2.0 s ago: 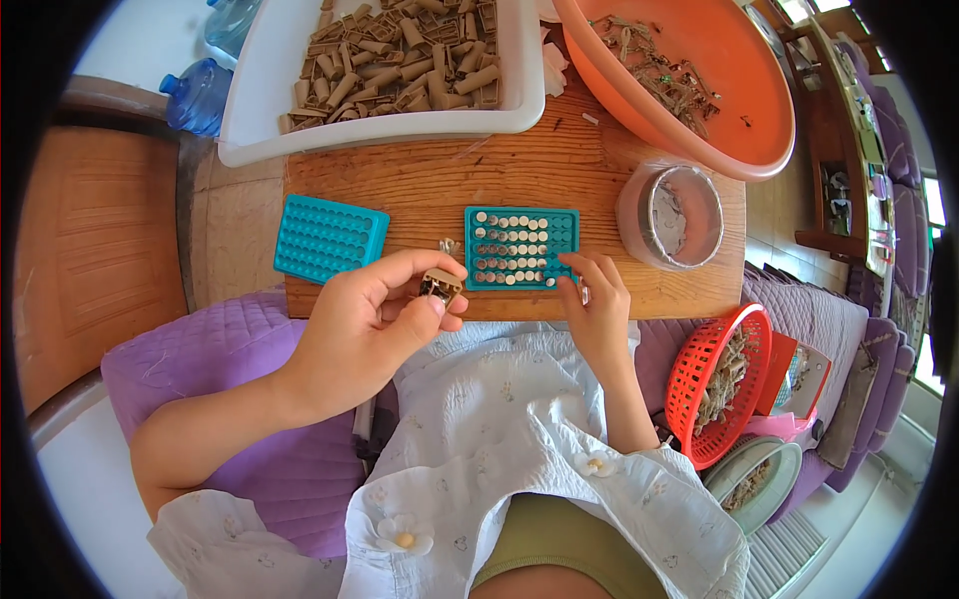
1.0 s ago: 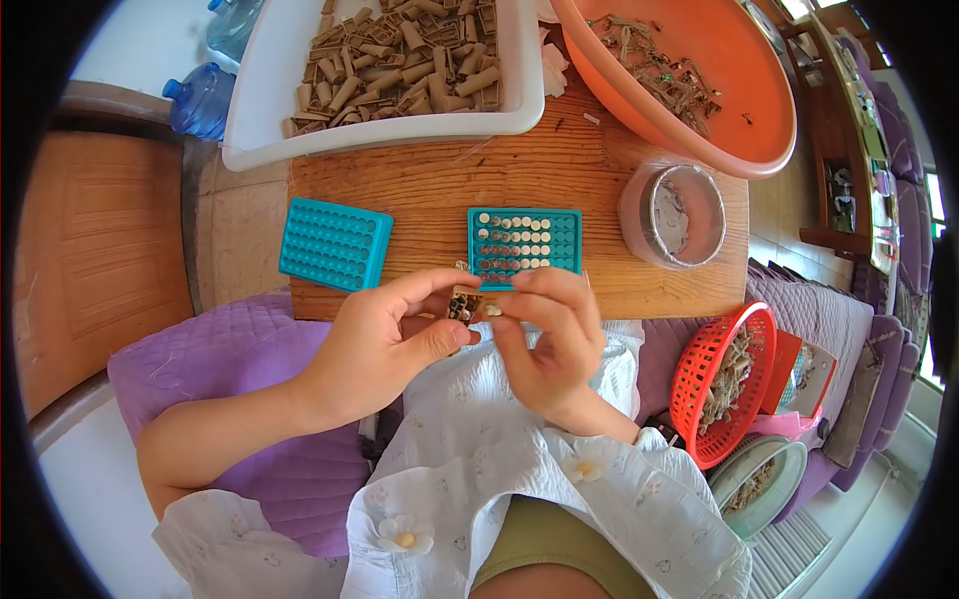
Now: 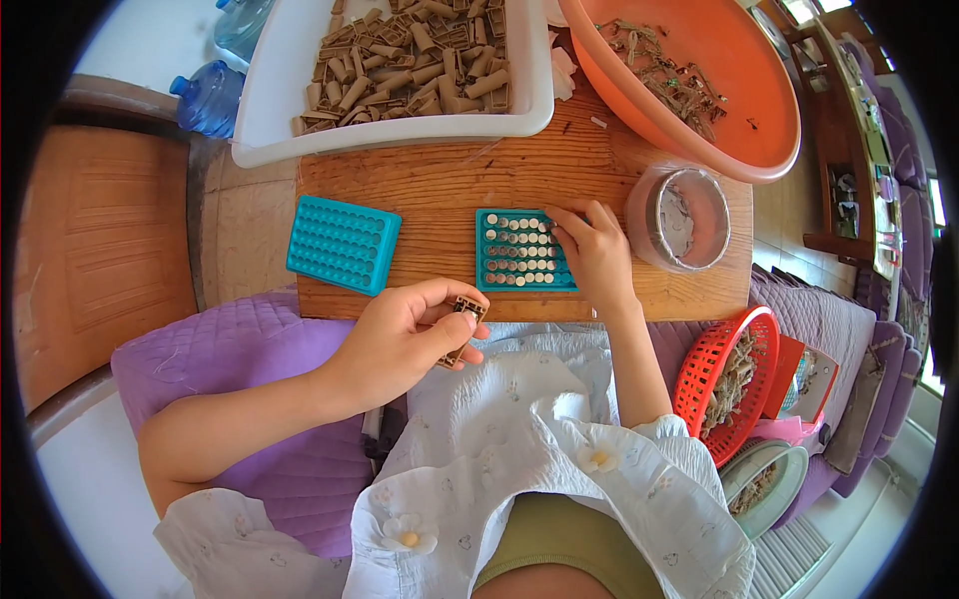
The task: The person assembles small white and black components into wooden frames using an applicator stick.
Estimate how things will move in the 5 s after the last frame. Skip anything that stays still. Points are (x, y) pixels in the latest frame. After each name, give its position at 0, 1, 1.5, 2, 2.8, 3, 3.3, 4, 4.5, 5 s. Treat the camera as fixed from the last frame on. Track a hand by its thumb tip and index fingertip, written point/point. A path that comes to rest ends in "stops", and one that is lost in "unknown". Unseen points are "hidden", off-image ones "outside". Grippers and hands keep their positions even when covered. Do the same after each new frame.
tan plastic battery housing half: (463, 322) (469, 309) (471, 296) (473, 324) (481, 294) (490, 273) (505, 274) (455, 225) (456, 223) (467, 233)
left hand: (468, 317)/(484, 308) (474, 332)/(479, 288) (472, 318)/(479, 283) (471, 335)/(475, 313) (498, 309)/(504, 299) (502, 282)/(508, 274) (512, 285)/(516, 270) (465, 229)/(468, 206) (463, 215)/(468, 200) (499, 247)/(508, 225)
right hand: (563, 229)/(559, 210) (484, 308)/(498, 303) (473, 308)/(491, 303) (493, 334)/(504, 305) (358, 51)/(371, 40) (356, 60)/(372, 34) (339, 66)/(333, 48) (340, 19)/(337, 17) (354, 26)/(361, 22) outside

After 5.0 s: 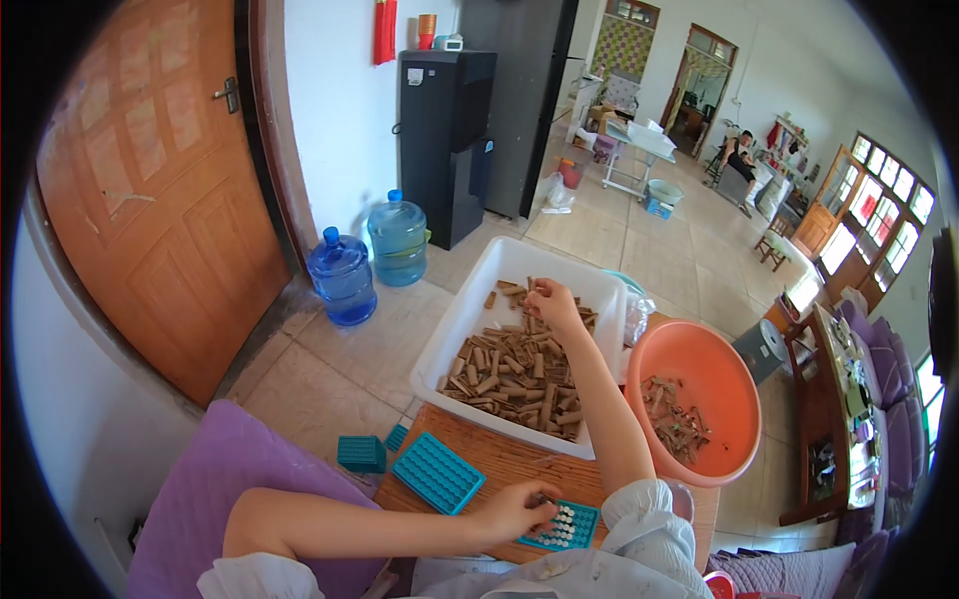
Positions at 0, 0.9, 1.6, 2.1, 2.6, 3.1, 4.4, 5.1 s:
tan plastic battery housing half: (538, 499) (546, 466) (538, 481) (544, 505) (537, 492) (538, 498) (526, 504) (527, 506)
tan plastic cover half: (530, 288) (560, 467) (541, 477) (552, 505) (540, 489) (542, 496) (529, 504) (530, 506)
left hand: (557, 509)/(560, 500) (542, 473)/(551, 449) (542, 490)/(549, 465) (559, 524)/(560, 495) (545, 495)/(546, 499) (538, 498)/(549, 495) (525, 485)/(537, 499) (529, 486)/(541, 499)
right hand: (532, 294)/(532, 286) (547, 486)/(558, 464) (522, 492)/(538, 477) (502, 508)/(507, 500) (654, 509)/(659, 504) (658, 511)/(660, 507) (558, 494)/(566, 482) (553, 495)/(560, 489)

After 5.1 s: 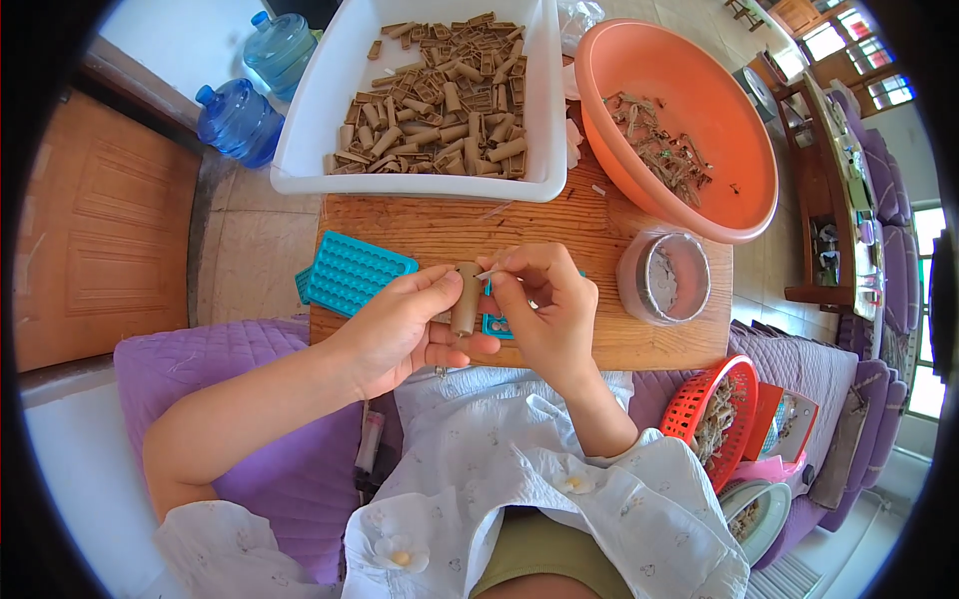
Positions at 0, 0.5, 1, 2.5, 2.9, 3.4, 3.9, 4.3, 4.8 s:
tan plastic battery housing half: hidden hidden hidden hidden hidden (488, 96) (436, 253) (490, 283) (502, 303)
LED module with bundled wire: hidden hidden hidden hidden hidden hidden (700, 29) (539, 310) (518, 313)
left hand: (456, 268)/(486, 284) (456, 272)/(480, 289) (452, 267)/(475, 283) (506, 94)/(495, 92) (493, 98)/(479, 90) (487, 109)/(492, 88) (437, 240)/(457, 221) (495, 325)/(498, 250) (501, 352)/(519, 273)
right hand: (501, 274)/(508, 264) (489, 278)/(491, 267) (482, 278)/(484, 273) (726, 397)/(734, 383) (714, 180)/(712, 164) (608, 107)/(600, 95) (705, 32)/(694, 31) (543, 317)/(554, 283) (521, 334)/(533, 324)

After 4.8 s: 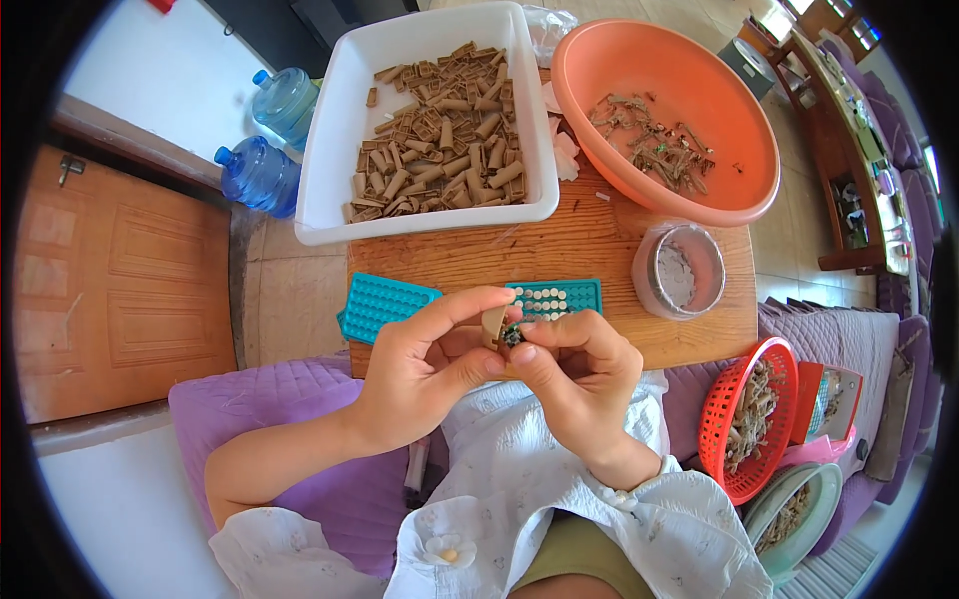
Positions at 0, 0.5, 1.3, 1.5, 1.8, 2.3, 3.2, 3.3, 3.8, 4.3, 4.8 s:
tan plastic battery housing half: (496, 326) (496, 339) (467, 300) (453, 289) (446, 288) (461, 291) (484, 331) (489, 339) (495, 345) (497, 362) (501, 375)
LED module with bundled wire: (511, 334) (514, 339) (464, 297) (445, 283) (437, 282) (456, 285) (478, 318) (485, 326) (491, 330) (495, 350) (501, 364)
left hand: (500, 370)/(507, 298) (498, 380)/(500, 298) (466, 299)/(480, 265) (449, 288)/(463, 253) (437, 284)/(446, 242) (452, 285)/(473, 257) (485, 322)/(495, 294) (489, 331)/(501, 306) (495, 338)/(503, 306) (506, 362)/(516, 337) (506, 376)/(522, 357)
right hand: (516, 352)/(526, 343) (515, 354)/(528, 346) (489, 329)/(482, 309) (486, 327)/(502, 293) (475, 325)/(491, 278) (494, 339)/(497, 272) (558, 310)/(560, 289) (575, 308)/(580, 293) (573, 306)/(575, 290) (514, 363)/(510, 354) (533, 370)/(531, 364)

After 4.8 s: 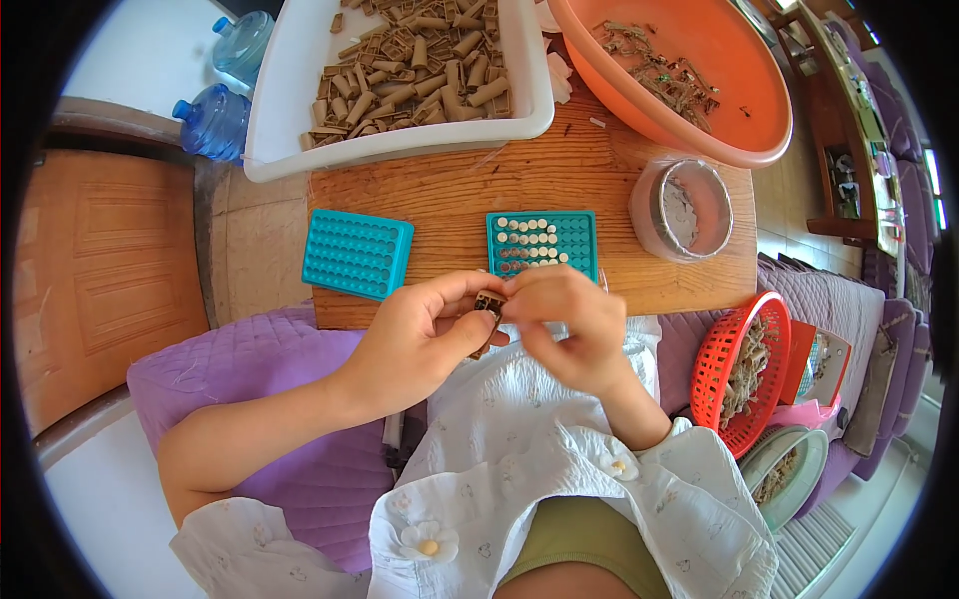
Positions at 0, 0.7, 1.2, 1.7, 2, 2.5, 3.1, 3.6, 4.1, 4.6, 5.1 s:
tan plastic battery housing half: (485, 317) (491, 300) (481, 304) (494, 304) (482, 296) (482, 309) (476, 305) (479, 304) (476, 281) stops
LED module with bundled wire: (485, 304) (487, 300) (479, 301) (491, 305) (481, 297) (481, 309) (474, 290) (479, 292) (471, 280) stops
silver button cell battery: hidden (554, 223) (490, 306) (517, 307) hidden hidden hidden hidden hidden hidden hidden
left hand: (492, 320)/(510, 295) (486, 319)/(506, 288) (489, 315)/(496, 286) (491, 323)/(502, 284) (486, 317)/(493, 284) (479, 322)/(487, 299) (476, 302)/(497, 284) (485, 301)/(497, 285) (480, 294)/(488, 271) (471, 299)/(485, 266) (463, 295)/(474, 267)
right hand: (523, 311)/(523, 304) (564, 229)/(562, 224) (501, 305)/(504, 297) (511, 306)/(524, 297) (499, 306)/(508, 299) (494, 311)/(509, 289) (573, 258)/(575, 248) (570, 255)/(568, 248) (494, 293)/(504, 284) (497, 283)/(510, 273) (486, 287)/(497, 279)

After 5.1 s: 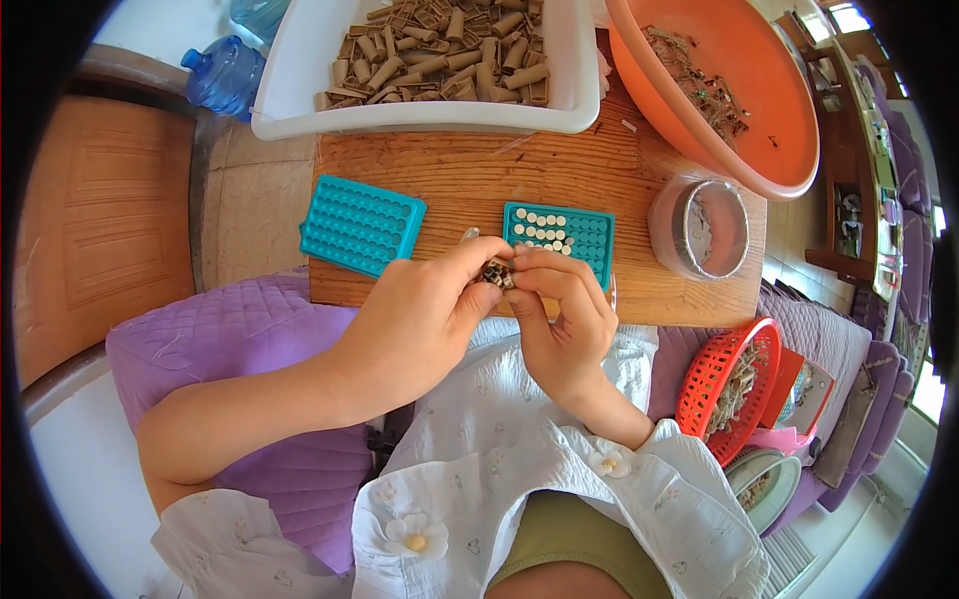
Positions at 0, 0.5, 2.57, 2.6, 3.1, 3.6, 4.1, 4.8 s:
tan plastic battery housing half: (496, 274) (516, 282) (530, 301) (529, 299) (519, 272) (496, 243) (491, 231) (475, 237)
LED module with bundled wire: (493, 274) (510, 285) (531, 303) (529, 301) (518, 274) (496, 233) hidden hidden
tan plastic cover half: hidden hidden hidden hidden outside (559, 214) (505, 235) (490, 250)
silver button cell battery: (509, 280) (531, 297) hidden hidden hidden hidden hidden hidden
left hand: (484, 291)/(498, 261) (505, 305)/(523, 265) (540, 312)/(547, 295) (540, 312)/(546, 293) (531, 293)/(540, 267) (498, 241)/(517, 203) (505, 261)/(501, 205) (504, 277)/(503, 198)
right hand: (507, 283)/(522, 278) (522, 289)/(540, 290) (389, 37)/(384, 39) (394, 37)/(389, 40) outside (571, 245)/(554, 213) (500, 278)/(506, 244) (468, 270)/(491, 239)

